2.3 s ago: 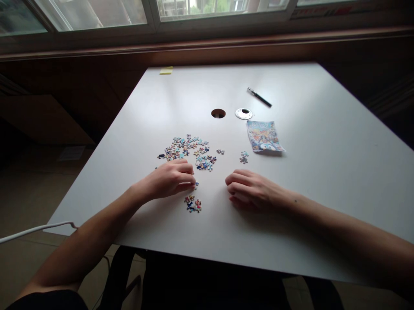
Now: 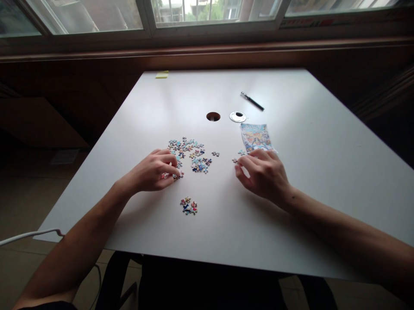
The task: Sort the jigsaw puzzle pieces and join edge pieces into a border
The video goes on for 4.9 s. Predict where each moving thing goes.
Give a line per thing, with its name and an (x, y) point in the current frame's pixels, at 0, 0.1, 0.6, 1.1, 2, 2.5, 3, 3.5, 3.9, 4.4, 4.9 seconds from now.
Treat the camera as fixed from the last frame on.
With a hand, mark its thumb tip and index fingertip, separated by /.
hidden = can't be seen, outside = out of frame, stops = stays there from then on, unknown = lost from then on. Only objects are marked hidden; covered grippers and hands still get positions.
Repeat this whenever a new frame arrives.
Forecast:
pink and blue puzzle piece: (180, 175) (180, 175) (207, 186) (233, 164) hidden hidden hidden hidden hidden hidden hidden
yellowish puzzle piece: hidden hidden hidden hidden (201, 183) (235, 161) hidden hidden hidden hidden hidden
reddish puzzle piece: hidden hidden hidden hidden hidden (168, 182) (180, 182) (220, 175) (237, 159) hidden hidden
left hand: (173, 175)/(180, 179) (172, 174)/(179, 179) (185, 188)/(202, 185) (164, 167)/(170, 173) (181, 186)/(200, 187) (164, 170)/(172, 172) (180, 179)/(180, 176) (192, 169)/(187, 171) (169, 159)/(169, 161) (161, 177)/(163, 176) (193, 183)/(200, 186)
right hand: (238, 168)/(241, 170) (241, 164)/(244, 167) (233, 177)/(232, 175) (235, 173)/(236, 173) (229, 188)/(227, 186) (237, 169)/(238, 171) (237, 170)/(236, 169) (229, 186)/(226, 186) (239, 165)/(240, 166) (238, 168)/(237, 167) (223, 208)/(214, 201)

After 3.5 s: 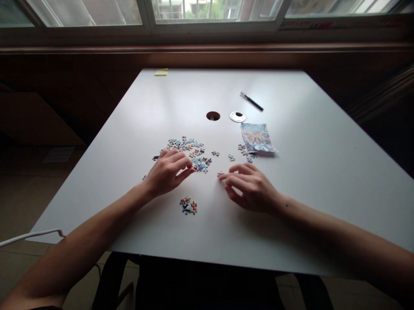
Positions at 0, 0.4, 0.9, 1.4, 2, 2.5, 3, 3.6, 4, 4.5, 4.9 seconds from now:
reddish puzzle piece: (221, 175) (237, 159) hidden hidden hidden hidden hidden hidden hidden hidden hidden
multicolored puzzle piece: hidden hidden hidden (198, 185) (240, 156) hidden hidden hidden hidden hidden hidden
red and orange puzzle piece: hidden hidden hidden hidden (185, 173) (190, 199) stops
dark patterned puzzle piece: hidden hidden hidden hidden hidden hidden (182, 172) (227, 168) (242, 158) hidden hidden
gray-green puzzle piece: hidden hidden hidden hidden hidden hidden hidden hidden hidden (197, 188) (218, 177)
left hand: (192, 169)/(187, 170) (168, 159)/(169, 160) (160, 176)/(163, 175) (193, 183)/(200, 186) (171, 171)/(184, 176) (174, 184)/(186, 194) (167, 172)/(182, 177) (155, 164)/(161, 166) (146, 175)/(149, 169) (193, 184)/(192, 186) (172, 167)/(176, 169)
right hand: (229, 186)/(226, 186) (239, 165)/(239, 166) (238, 168)/(237, 167) (223, 208)/(214, 201) (240, 166)/(242, 166) (235, 171)/(236, 172) (235, 179)/(235, 181) (233, 178)/(230, 175) (245, 160)/(241, 159) (224, 199)/(216, 194) (228, 189)/(222, 184)

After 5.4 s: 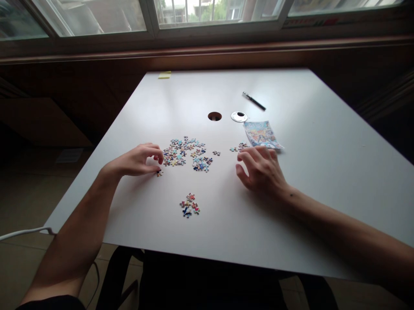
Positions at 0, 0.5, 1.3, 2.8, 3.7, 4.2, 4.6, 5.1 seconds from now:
black and orange puzzle piece: (159, 173) (200, 183) hidden hidden hidden hidden hidden hidden
light blue puzzle piece: hidden hidden hidden (201, 169) (203, 204) stops
blue and red puzzle piece: hidden hidden hidden hidden (210, 161) (210, 161) (223, 162) hidden
left hand: (161, 168)/(161, 167) (194, 166)/(194, 167) (202, 173)/(201, 172) (187, 175)/(200, 171) (187, 176)/(196, 174) (186, 183)/(194, 182) (185, 192)/(189, 197) (171, 161)/(171, 165)
right hand: (238, 167)/(238, 165) (223, 206)/(213, 197) (227, 182)/(225, 179) (236, 168)/(234, 166) (226, 220)/(216, 217) (227, 210)/(220, 207) (226, 176)/(225, 171) (225, 176)/(226, 170)

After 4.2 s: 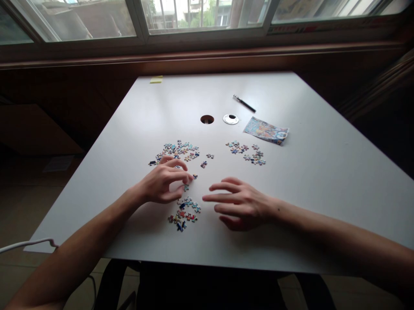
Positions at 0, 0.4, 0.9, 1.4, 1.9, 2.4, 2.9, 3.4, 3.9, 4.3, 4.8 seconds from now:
blue and red puzzle piece: (204, 164) (216, 165) hidden hidden hidden hidden hidden hidden hidden hidden hidden
pale puzzle piece: hidden hidden hidden hidden (190, 170) (214, 163) hidden hidden hidden hidden hidden
light blue puzzle piece: hidden hidden hidden hidden hidden (178, 168) (194, 186) (194, 186) (196, 187) (189, 190) hidden
turquoise puzzle piece: hidden hidden hidden hidden hidden hidden hidden (178, 166) (203, 170) hidden hidden
yellow puzzle piece: hidden hidden hidden hidden hidden hidden hidden hidden hidden (168, 168) (202, 176)
left hand: (181, 188)/(188, 187) (179, 197)/(183, 202) (164, 166)/(164, 171) (169, 168)/(174, 166) (183, 171)/(187, 171) (166, 165)/(173, 168) (174, 180)/(189, 183) (171, 168)/(179, 169) (181, 185)/(195, 188) (158, 163)/(163, 167) (181, 177)/(198, 174)
right hand: (222, 213)/(215, 210) (220, 179)/(219, 173) (219, 179)/(219, 172) (228, 165)/(230, 161) (224, 175)/(223, 172) (222, 179)/(218, 174) (226, 170)/(227, 166) (225, 173)/(225, 171) (218, 189)/(215, 184) (229, 165)/(232, 162) (221, 191)/(215, 186)

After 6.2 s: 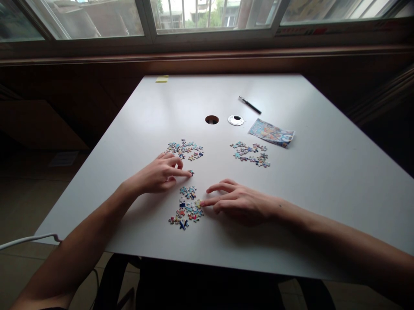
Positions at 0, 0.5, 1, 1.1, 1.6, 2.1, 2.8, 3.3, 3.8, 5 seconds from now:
brown multicolored puzzle piece: (191, 173) (205, 172) hidden hidden hidden hidden hidden hidden hidden hidden
red and purple puzzle piece: hidden hidden (172, 162) (176, 163) (200, 181) (211, 176) (209, 201) (209, 208) stops
pink multicolored puzzle piece: hidden hidden hidden hidden hidden hidden (187, 177) (202, 184) (210, 198) (211, 192)
left hand: (173, 175)/(191, 177) (162, 156)/(172, 158) (163, 161)/(172, 165) (164, 165)/(176, 170) (179, 181)/(198, 187) (150, 156)/(159, 161) (171, 175)/(187, 180) (174, 173)/(191, 173) (155, 162)/(156, 161) (186, 171)/(195, 163)
right hand: (228, 211)/(216, 217) (222, 191)/(216, 186) (232, 168)/(232, 159) (232, 169)/(232, 160) (220, 199)/(212, 192) (223, 189)/(213, 179) (223, 209)/(213, 208) (223, 200)/(211, 195) (225, 205)/(217, 203) (229, 173)/(230, 167)

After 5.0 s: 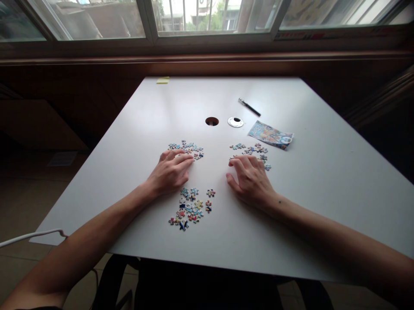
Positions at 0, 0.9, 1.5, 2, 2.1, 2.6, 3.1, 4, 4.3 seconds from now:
blue-green puzzle piece: hidden (207, 171) (230, 157) hidden hidden hidden hidden hidden hidden
blue and white puzzle piece: hidden (201, 155) (200, 157) (200, 170) (200, 170) (197, 178) hidden hidden hidden
left hand: (186, 171)/(195, 163) (193, 182)/(205, 174) (195, 176)/(202, 166) (196, 175)/(200, 164) (195, 176)/(201, 165) (194, 183)/(203, 175) (199, 178)/(208, 165) (185, 170)/(195, 166) (175, 164)/(184, 168)
right hand: (229, 173)/(229, 167) (224, 186)/(220, 180) (229, 174)/(229, 166) (227, 177)/(224, 171) (227, 177)/(223, 172) (226, 178)/(223, 172) stops

